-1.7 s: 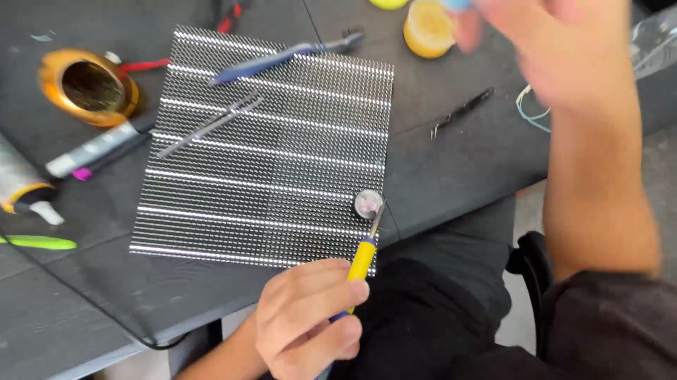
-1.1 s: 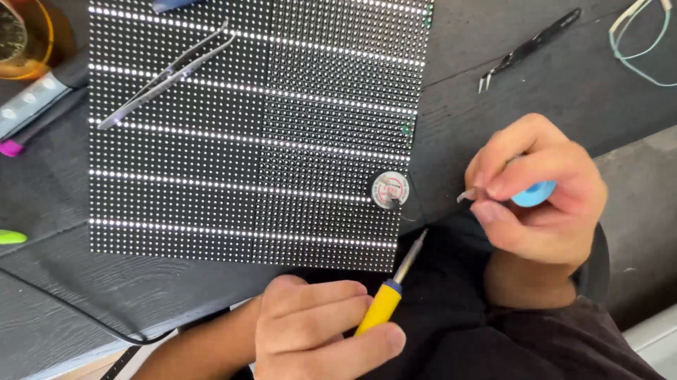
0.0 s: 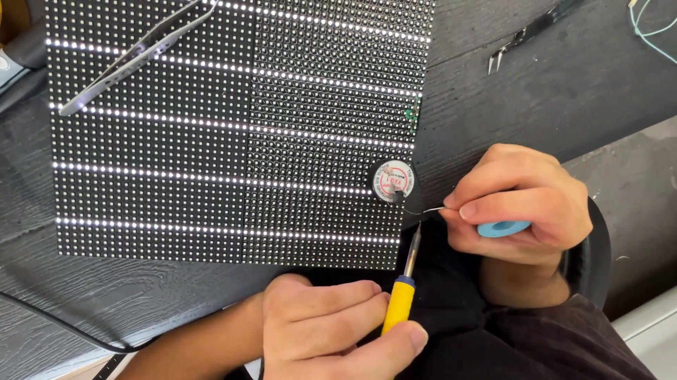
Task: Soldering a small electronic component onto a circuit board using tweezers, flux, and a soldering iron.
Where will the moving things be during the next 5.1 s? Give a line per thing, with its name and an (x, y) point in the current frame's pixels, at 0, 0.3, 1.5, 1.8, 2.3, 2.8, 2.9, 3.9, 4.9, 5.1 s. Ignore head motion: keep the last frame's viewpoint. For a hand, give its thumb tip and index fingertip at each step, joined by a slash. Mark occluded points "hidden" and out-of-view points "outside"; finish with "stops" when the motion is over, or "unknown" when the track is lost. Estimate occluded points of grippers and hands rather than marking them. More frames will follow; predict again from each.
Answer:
yellow and blue soldering iron: (399, 306) (399, 299) (369, 313) (347, 306) (344, 306) (361, 300) (363, 302) (368, 291) stops
blue spool of solder wire: (502, 224) (500, 223) (502, 225) (471, 196) (457, 188) (516, 198) (508, 215) (479, 232) stops
small round wire reel with white and red label: (394, 180) (394, 180) (394, 180) (394, 180) (386, 193) stops
left hand: (403, 320)/(413, 330) (406, 315)/(417, 324) (360, 343)/(380, 345) outside/(345, 350) outside (323, 377)/(332, 373) (332, 369)/(353, 364) (352, 340)/(379, 312) (356, 343)/(381, 312) (358, 347)/(380, 311)
right hand: (436, 213)/(467, 214) (435, 212)/(470, 215) (436, 216)/(465, 205) (397, 223)/(403, 165) (391, 186)/(372, 178) (447, 204)/(475, 192) (440, 205)/(470, 208) (423, 224)/(449, 232) (420, 216)/(446, 233) (421, 218)/(447, 234)

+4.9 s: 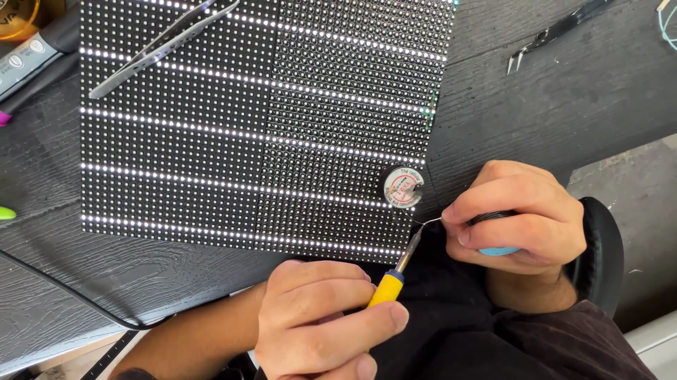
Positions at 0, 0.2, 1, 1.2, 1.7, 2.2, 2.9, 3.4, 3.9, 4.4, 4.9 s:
yellow and blue soldering iron: (385, 293) (386, 294) (386, 294) (385, 294) (386, 294) (387, 294) (386, 311) outside hidden outside outside
blue spool of solder wire: (497, 239) (497, 239) (496, 243) (496, 243) (499, 242) (497, 242) (509, 244) (566, 270) (561, 281) (544, 287) (548, 311)
left hand: (369, 347)/(394, 316) (370, 351)/(394, 315) (368, 353)/(393, 318) (369, 354)/(393, 320) (371, 354)/(391, 321) (371, 353)/(392, 323) (370, 368)/(382, 356) outside outside outside outside
right hand: (438, 217)/(465, 237) (439, 220)/(466, 238) (437, 226)/(462, 240) (436, 227)/(462, 239) (438, 225)/(467, 240) (436, 225)/(462, 239) (443, 232)/(473, 243) (486, 234)/(529, 259) (486, 247)/(523, 277) (472, 253)/(505, 283) (472, 271)/(502, 307)

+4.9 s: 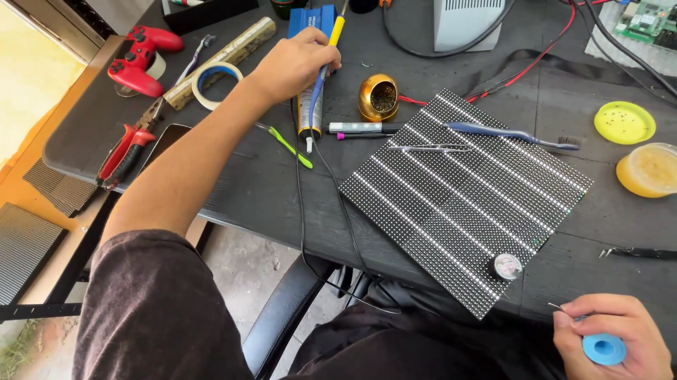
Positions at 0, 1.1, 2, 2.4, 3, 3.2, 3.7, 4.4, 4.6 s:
yellow and blue soldering iron: (334, 37) (333, 36) (395, 33) (389, 83) (393, 87) (382, 89) (526, 293) (490, 289) (495, 286)
blue spool of solder wire: (603, 348) (607, 349) (612, 350) (620, 356) (623, 353) (623, 349) (609, 329) (574, 313) (575, 314)
left hand: (312, 65)/(331, 61) (304, 70)/(330, 64) (389, 91)/(399, 54) (408, 78)/(393, 81) (406, 76)/(394, 81) (390, 74)/(394, 86) (486, 313)/(495, 303) (470, 300)/(476, 304) (475, 296)/(476, 302)
right hand: (556, 307)/(571, 330) (563, 306)/(574, 331) (566, 308)/(583, 335) (573, 314)/(591, 341) (578, 310)/(597, 337) (578, 308)/(595, 332) (569, 292)/(581, 309) (538, 279)/(551, 295) (538, 282)/(553, 297)

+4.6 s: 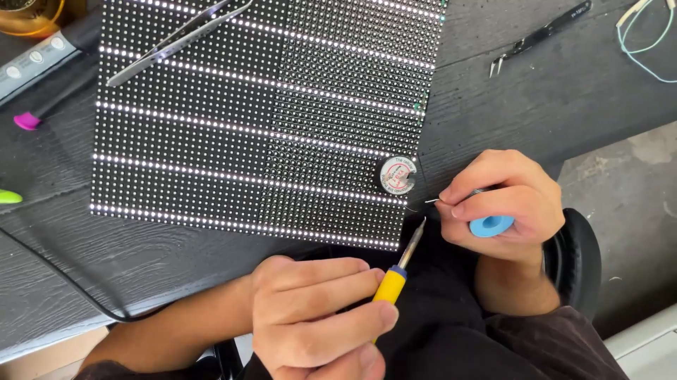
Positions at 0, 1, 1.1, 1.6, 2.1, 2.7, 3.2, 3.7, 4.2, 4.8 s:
yellow and blue soldering iron: (387, 291) (451, 249) (456, 245) (446, 247) (410, 283) (410, 241) (400, 258) (396, 257) (391, 257) (390, 293)
blue spool of solder wire: (490, 224) (525, 206) (526, 205) (545, 205) (566, 209) (483, 289) (464, 298) (480, 302) (497, 293) (510, 213)
left hand: (367, 351)/(374, 339) (442, 300)/(447, 308) (445, 300)/(450, 305) (432, 298)/(440, 305) (379, 356)/(382, 346) (419, 298)/(422, 289) (393, 293)/(403, 303) (396, 299)/(402, 303) (400, 295)/(401, 313) (390, 363)/(379, 345)
right hand: (434, 193)/(459, 213) (473, 159)/(501, 184) (475, 159)/(500, 184) (505, 152)/(523, 186) (526, 169)/(564, 178) (435, 298)/(452, 307) (414, 292)/(423, 282) (428, 293)/(430, 284) (456, 289)/(458, 270) (456, 177)/(458, 187)

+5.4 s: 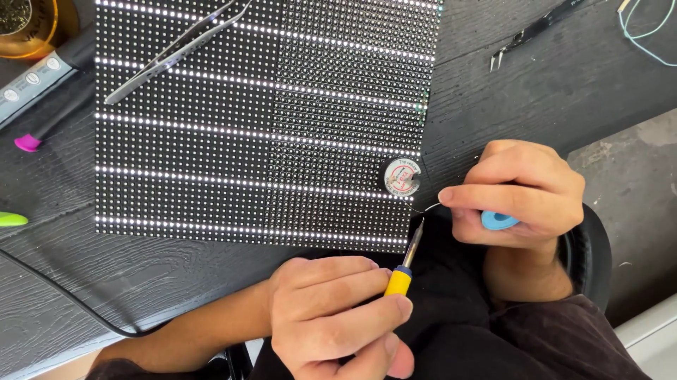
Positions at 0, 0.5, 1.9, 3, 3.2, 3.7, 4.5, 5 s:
blue spool of solder wire: (500, 216) (498, 218) (501, 218) (586, 144) (582, 106) (584, 75) stops
black curved tweezers: (536, 26) (536, 26) (536, 26) (536, 26) (536, 26) (536, 26) (555, 149) (558, 153)
left hand: (407, 364)/(386, 336) (408, 356)/(389, 330) (407, 353)/(396, 328) (398, 334)/(391, 318) (396, 335)/(391, 317) (404, 368)/(384, 347) (404, 359)/(383, 338) (403, 360)/(386, 341)
right hand: (453, 178)/(446, 192) (450, 182)/(445, 195) (453, 181)/(450, 194) (547, 108)/(550, 132) (544, 67)/(561, 82) (538, 62)/(537, 21) (549, 163)/(556, 145) (553, 160)/(556, 137)

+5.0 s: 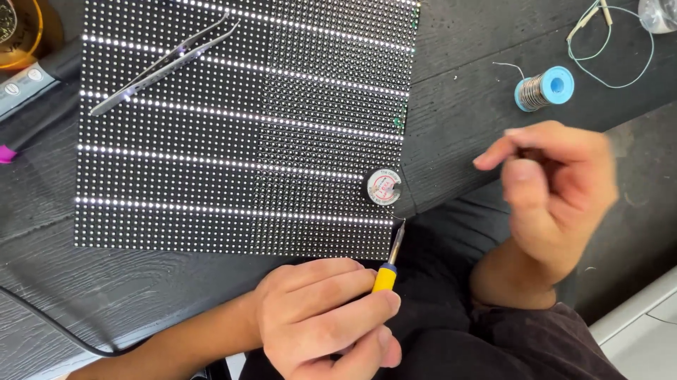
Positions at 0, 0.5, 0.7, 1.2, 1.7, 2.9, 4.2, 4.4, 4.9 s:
yellow and blue soldering iron: (383, 283) (388, 278) (388, 275) (391, 270) (392, 272) stops
black curved tweezers: (527, 154) (464, 184) (460, 181) (457, 179) (458, 184) (460, 184) stops
left hand: (395, 346)/(378, 330) (404, 338)/(382, 323) (401, 336)/(383, 321) (406, 332)/(387, 315) (406, 330)/(388, 317) (409, 327)/(393, 315) stops
right hand: (523, 159)/(524, 139) (447, 195)/(432, 188) (444, 193)/(428, 189) (442, 192)/(426, 191) (440, 198)/(424, 196) (441, 195)/(431, 196) stops

